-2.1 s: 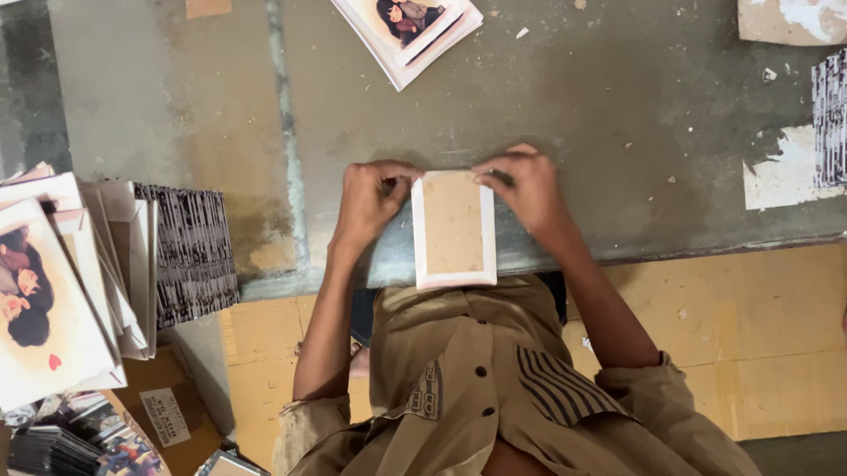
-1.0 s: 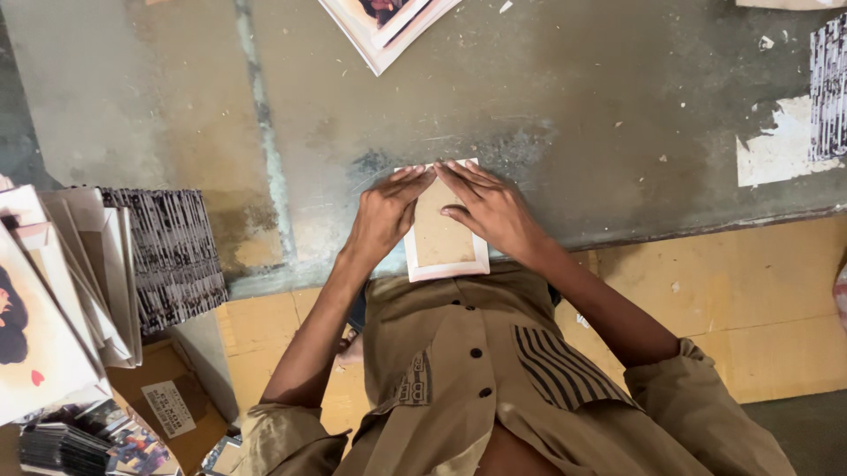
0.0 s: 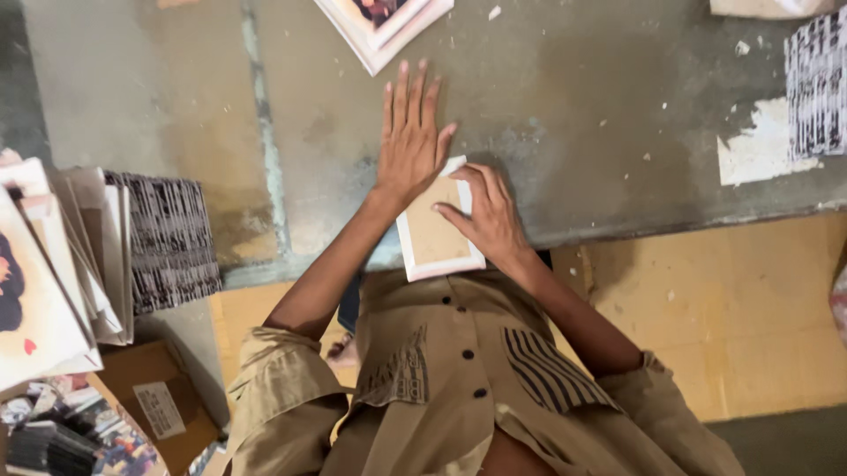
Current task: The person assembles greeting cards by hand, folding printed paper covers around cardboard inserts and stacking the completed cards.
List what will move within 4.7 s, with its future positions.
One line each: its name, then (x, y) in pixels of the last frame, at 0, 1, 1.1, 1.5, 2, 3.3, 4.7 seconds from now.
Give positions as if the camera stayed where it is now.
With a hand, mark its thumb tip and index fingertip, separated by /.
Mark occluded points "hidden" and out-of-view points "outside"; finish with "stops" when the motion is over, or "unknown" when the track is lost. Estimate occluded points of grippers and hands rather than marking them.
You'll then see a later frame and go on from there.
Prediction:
white-bordered couple card with cardboard back: (438, 221) (439, 222) (438, 228) (397, 211) outside stops
white-bordered couple card with cardboard back: (379, 11) (379, 11) (379, 11) (379, 11) (379, 11) outside outside
left hand: (455, 127)/(435, 81) (426, 141)/(417, 144) (444, 158)/(426, 155) (373, 211)/(371, 188) (20, 395)/(46, 403) (362, 71)/(338, 49) outside
right hand: (437, 208)/(457, 170) (457, 241)/(490, 200) (435, 260)/(492, 184) (458, 251)/(500, 198) (421, 172)/(430, 144) (374, 55)/(371, 46) (417, 42)/(414, 5)

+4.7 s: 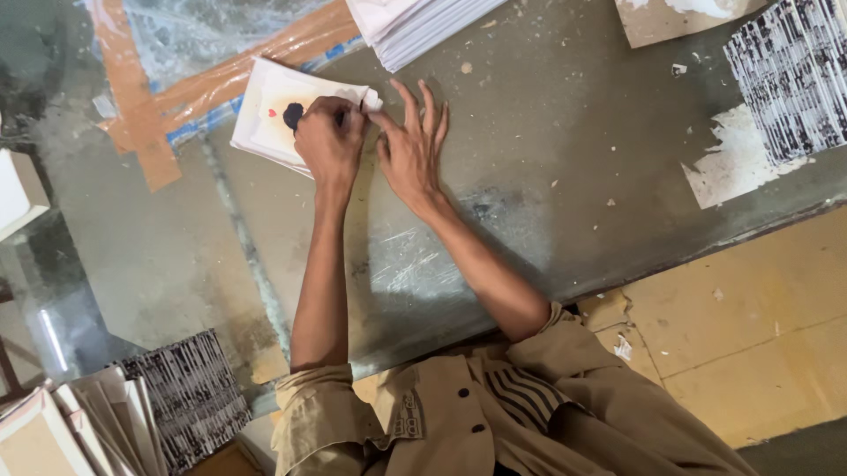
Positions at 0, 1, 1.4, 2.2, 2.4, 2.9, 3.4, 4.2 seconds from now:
white-bordered couple card with cardboard back: (302, 116) (353, 308) (370, 316) (420, 284) (416, 282) (413, 285) (400, 278) (426, 294)
left hand: (357, 110)/(349, 107) (276, 302)/(285, 310) (292, 291)/(307, 293) (381, 286)/(394, 246) (389, 284)/(394, 250) (325, 311)/(316, 283) (365, 294)/(371, 300) (378, 300)/(394, 266)
right hand: (382, 142)/(372, 114) (404, 306)/(366, 265) (409, 317)/(404, 300) (442, 249)/(427, 232) (432, 262)/(415, 234) (479, 261)/(514, 208) (435, 295)/(499, 225) (444, 274)/(436, 252)

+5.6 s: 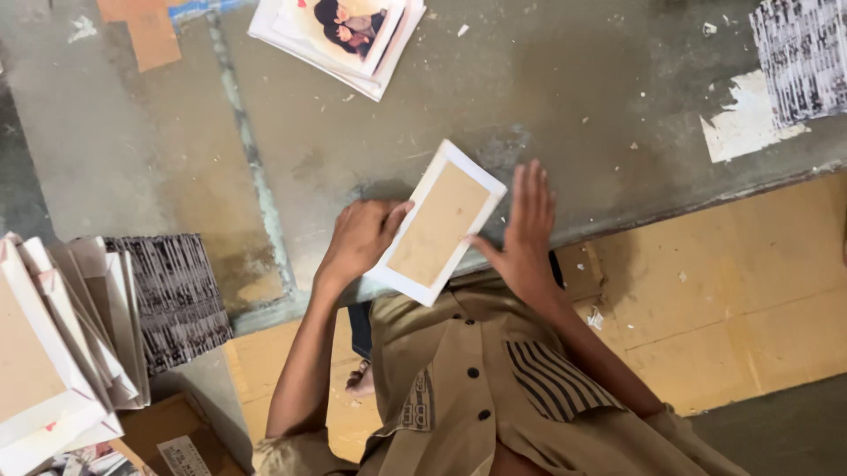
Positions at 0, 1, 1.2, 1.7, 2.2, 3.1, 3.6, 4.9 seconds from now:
white-bordered couple card with cardboard back: (438, 222) (445, 206) (444, 207) (444, 202) (444, 216) (448, 214) (447, 212) (459, 206)
left hand: (410, 202)/(410, 207) (396, 140)/(412, 147) (397, 139)/(408, 143) (406, 151)/(412, 144) (393, 165)/(403, 149) (414, 183)/(430, 155) (478, 124)/(473, 71) (420, 186)/(434, 175)
right hand: (465, 237)/(526, 166) (488, 128)/(469, 146) (486, 131)/(469, 144) (474, 141)/(467, 143) (465, 160)/(466, 151) (447, 203)/(443, 159) (437, 227)/(484, 154) (505, 140)/(475, 126)

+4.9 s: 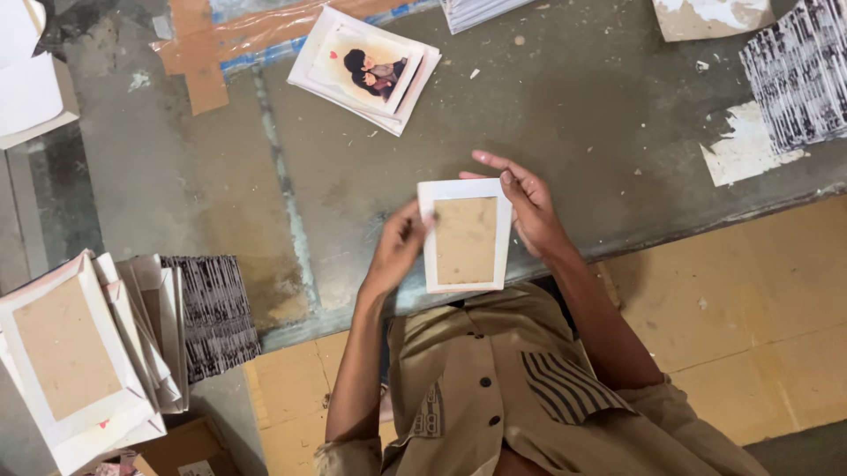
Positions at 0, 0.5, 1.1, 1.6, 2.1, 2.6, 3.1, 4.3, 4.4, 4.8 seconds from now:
white-bordered couple card with cardboard back: (464, 235) (450, 236) (441, 245) (436, 242) (439, 245) (429, 279) outside (40, 368) stops
white-bordered couple card with cardboard back: (367, 69) (367, 69) (367, 69) (367, 69) (367, 69) (367, 69) (367, 69) (360, 104) (361, 102) (405, 100)
small pile of printed couple covers: (364, 74) (364, 74) (364, 74) (364, 74) (364, 74) (364, 74) (364, 74) (364, 121) (358, 111) (343, 128)
left hand: (428, 217)/(441, 207) (413, 197)/(422, 196) (420, 229)/(419, 202) (402, 113)/(380, 78) (509, 157)/(517, 121) (435, 222)/(426, 216) outside (373, 162)/(350, 147) (380, 142)/(357, 131) (380, 157)/(331, 143)
right hand: (505, 174)/(477, 162) (477, 186)/(468, 186) (450, 217)/(452, 197) (437, 249)/(436, 215) (436, 233)/(496, 167) (452, 308)/(477, 228) (444, 283)/(468, 215) (389, 121)/(389, 113) (391, 119)/(391, 110) (446, 73)/(445, 72)

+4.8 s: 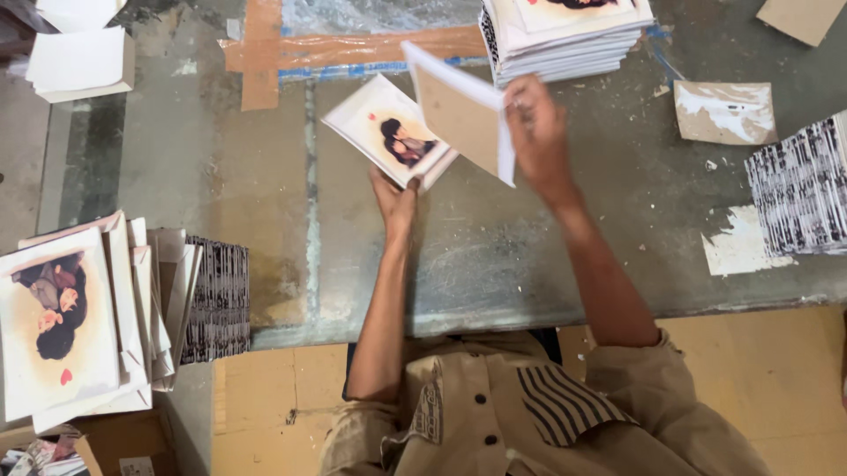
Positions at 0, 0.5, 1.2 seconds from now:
white-bordered couple card with cardboard back: (463, 116) (511, 228) (469, 239)
small pile of printed couple covers: (392, 132) (397, 114) (397, 114)
left hand: (418, 166)/(372, 145) (473, 234)/(475, 220) (452, 233)/(466, 203)
right hand: (505, 99)/(504, 99) (551, 171)/(537, 180) (489, 237)/(485, 205)

